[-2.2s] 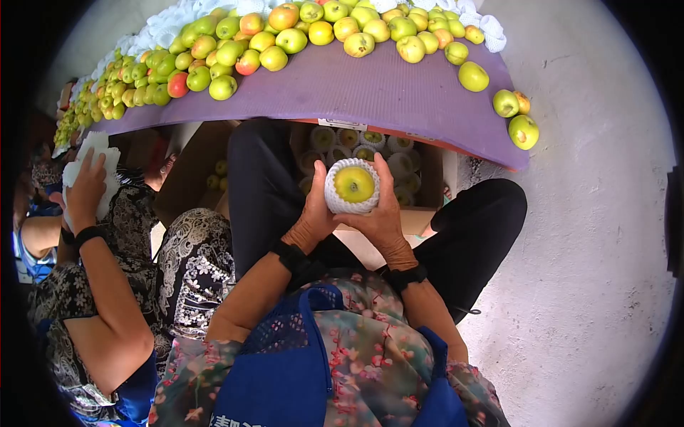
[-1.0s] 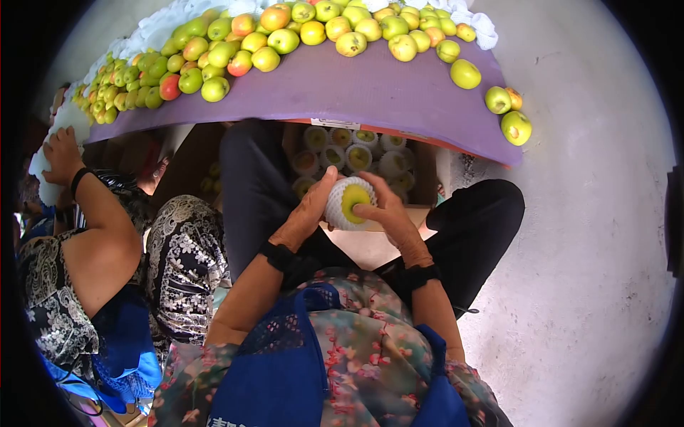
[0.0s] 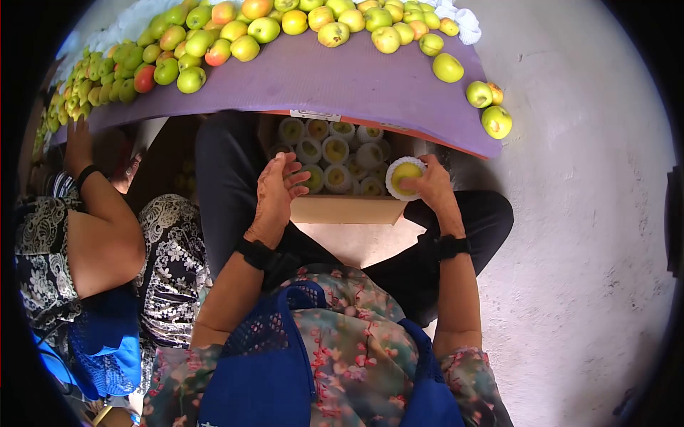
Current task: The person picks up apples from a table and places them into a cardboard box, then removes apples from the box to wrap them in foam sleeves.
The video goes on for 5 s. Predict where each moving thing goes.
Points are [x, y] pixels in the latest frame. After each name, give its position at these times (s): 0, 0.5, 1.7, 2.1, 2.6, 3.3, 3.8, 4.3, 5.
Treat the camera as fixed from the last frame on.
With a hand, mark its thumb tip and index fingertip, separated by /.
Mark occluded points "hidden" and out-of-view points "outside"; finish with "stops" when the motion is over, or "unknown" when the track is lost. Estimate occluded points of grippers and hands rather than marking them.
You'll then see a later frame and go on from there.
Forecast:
apple in white foam sleeve: [406, 178] [398, 168] hidden hidden hidden [352, 129] hidden hidden hidden
cardboard box of unwrapped apples: [171, 162] [171, 162] [171, 162] [171, 162] [171, 162] [171, 162] [171, 162] [171, 162] [137, 188]
left hand: [280, 154]/[293, 157] [278, 152]/[291, 153] [285, 144]/[297, 147] [294, 149]/[307, 156] [292, 151]/[306, 159] [229, 116]/[225, 109] [244, 135]/[227, 100] [182, 124]/[164, 124] [108, 190]/[107, 202]
right hand: [402, 185]/[420, 161] [395, 172]/[410, 151] [356, 183]/[360, 167] [369, 181]/[370, 171] [382, 180]/[384, 177] [362, 169]/[366, 155] [348, 186]/[336, 174] [342, 162]/[332, 161] [332, 193]/[332, 195]

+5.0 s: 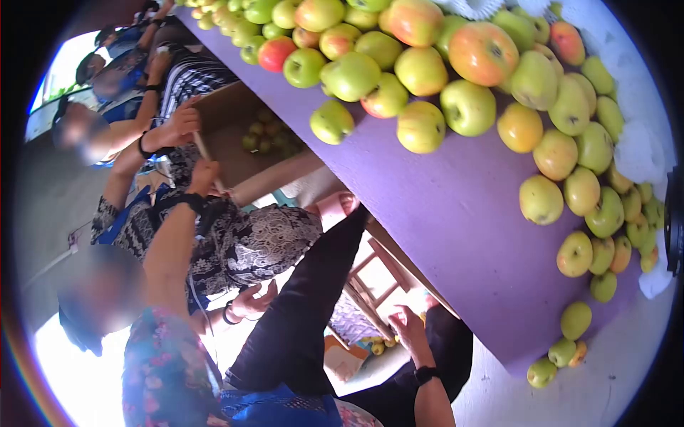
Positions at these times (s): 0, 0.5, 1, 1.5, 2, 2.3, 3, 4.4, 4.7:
cardboard box of unwrapped apples: [254, 141] [233, 161] [200, 183] [161, 214] [162, 293] [205, 318] hidden [387, 312] [369, 301]
left hand: [217, 162]/[217, 167] [159, 183]/[162, 190] [110, 226]/[119, 225] [81, 275]/[87, 261] [69, 343]/[68, 328] unknown
right hand: [388, 317]/[394, 307] [381, 310]/[389, 296] [298, 194]/[322, 199] [233, 245]/[255, 226] outside outside unknown

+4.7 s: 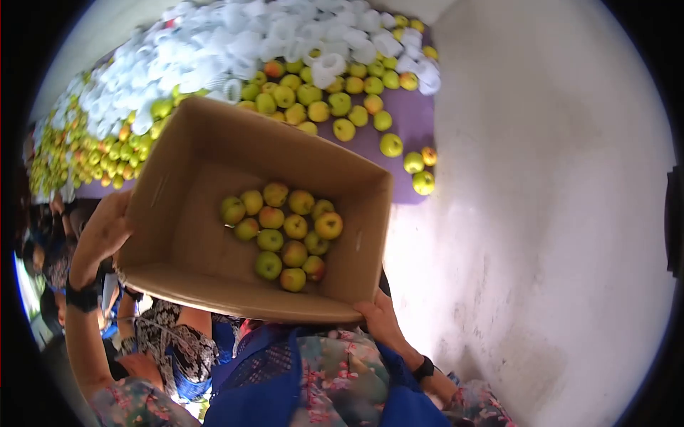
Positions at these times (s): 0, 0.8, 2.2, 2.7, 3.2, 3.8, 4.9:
cardboard box of unwrapped apples: [259, 213] [293, 249] [351, 242] [348, 228] [351, 224] [337, 220] [324, 210]
left hand: [131, 226]/[138, 197] [165, 262]/[176, 237] [286, 277]/[283, 270] [290, 245]/[292, 241] [295, 222]/[295, 223] [281, 197]/[279, 195] [339, 228]/[337, 233]
right hand: [355, 299]/[352, 282] [361, 319]/[364, 301] [413, 284]/[409, 276] [405, 252]/[400, 249] [406, 235]/[402, 236] [389, 229]/[386, 225] [349, 234]/[348, 222]

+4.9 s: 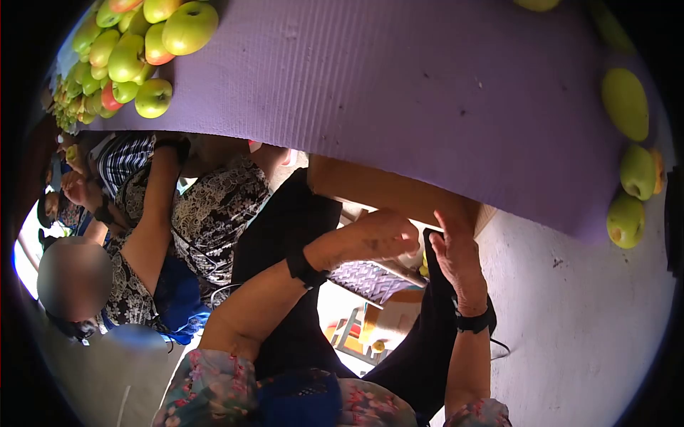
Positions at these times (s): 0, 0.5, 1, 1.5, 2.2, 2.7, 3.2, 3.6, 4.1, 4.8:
cardboard box of unwrapped apples: [395, 194] [395, 194] [418, 194] [423, 191] [417, 170] [413, 167] [397, 189] [399, 170] [406, 166] [398, 167]
left hand: [417, 248]/[410, 247] [403, 272]/[390, 262] [403, 236]/[392, 230] [407, 221]/[399, 213] [377, 205]/[378, 200] [371, 198]/[371, 190] [370, 216]/[371, 207] [346, 265]/[358, 252] [263, 269]/[276, 260] [180, 228]/[198, 214]
right hand: [433, 236]/[440, 211] [423, 224]/[425, 203] [439, 211]/[444, 202] [441, 214]/[446, 201] [397, 227]/[396, 207] [383, 204]/[384, 195] [385, 203]/[388, 197] [388, 198]/[391, 197] [388, 191]/[389, 190] [384, 206]/[387, 195]

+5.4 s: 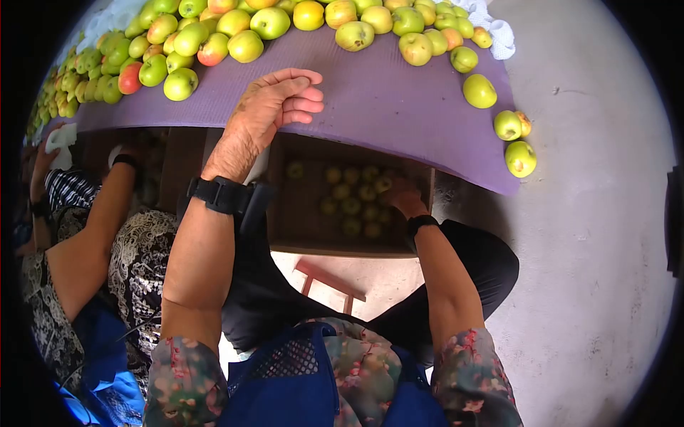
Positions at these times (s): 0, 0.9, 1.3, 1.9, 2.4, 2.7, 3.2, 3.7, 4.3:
yellow-orange apple: hidden hidden hidden hidden [367, 198] [368, 199] [391, 57] [391, 63] [391, 63]
yellow apple with red blush: hidden hidden hidden hidden [386, 224] [394, 235] [415, 148] [428, 78] [428, 78]
left hand: [304, 78]/[317, 80] [330, 89]/[341, 93] [308, 68]/[323, 66] [292, 68]/[307, 66] [290, 66]/[301, 65] [295, 73]/[306, 71] [295, 73]/[307, 71] [303, 74]/[314, 77] [308, 75]/[320, 76]
right hand: [384, 189]/[390, 177] [370, 185]/[371, 171] [366, 184]/[368, 171] [365, 183]/[369, 171] [362, 210]/[364, 194] [370, 226]/[367, 184] [395, 76]/[398, 40] [345, 205]/[339, 184] [376, 188]/[376, 185]

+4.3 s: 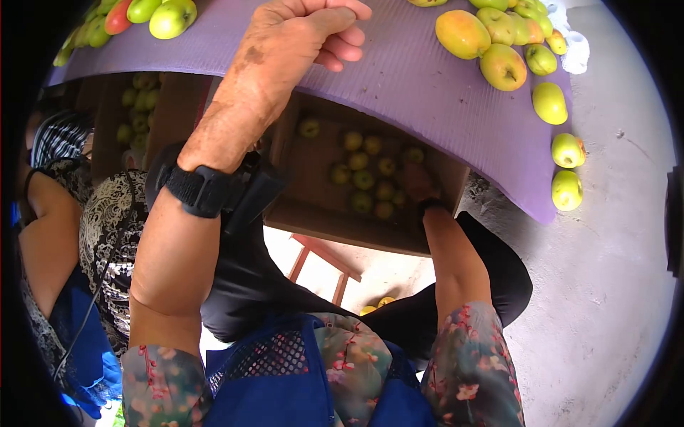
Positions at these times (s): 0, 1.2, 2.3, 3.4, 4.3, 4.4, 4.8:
green apple: hidden hidden hidden hidden [333, 188] [332, 195] [531, 108]
left hand: [347, 15]/[365, 20] outside outside outside outside outside outside
right hand: [398, 171]/[398, 166] [392, 180]/[382, 161] [354, 170]/[358, 167] [334, 183]/[337, 179] [340, 212]/[341, 185] [334, 223]/[337, 183] [512, 124]/[537, 100]

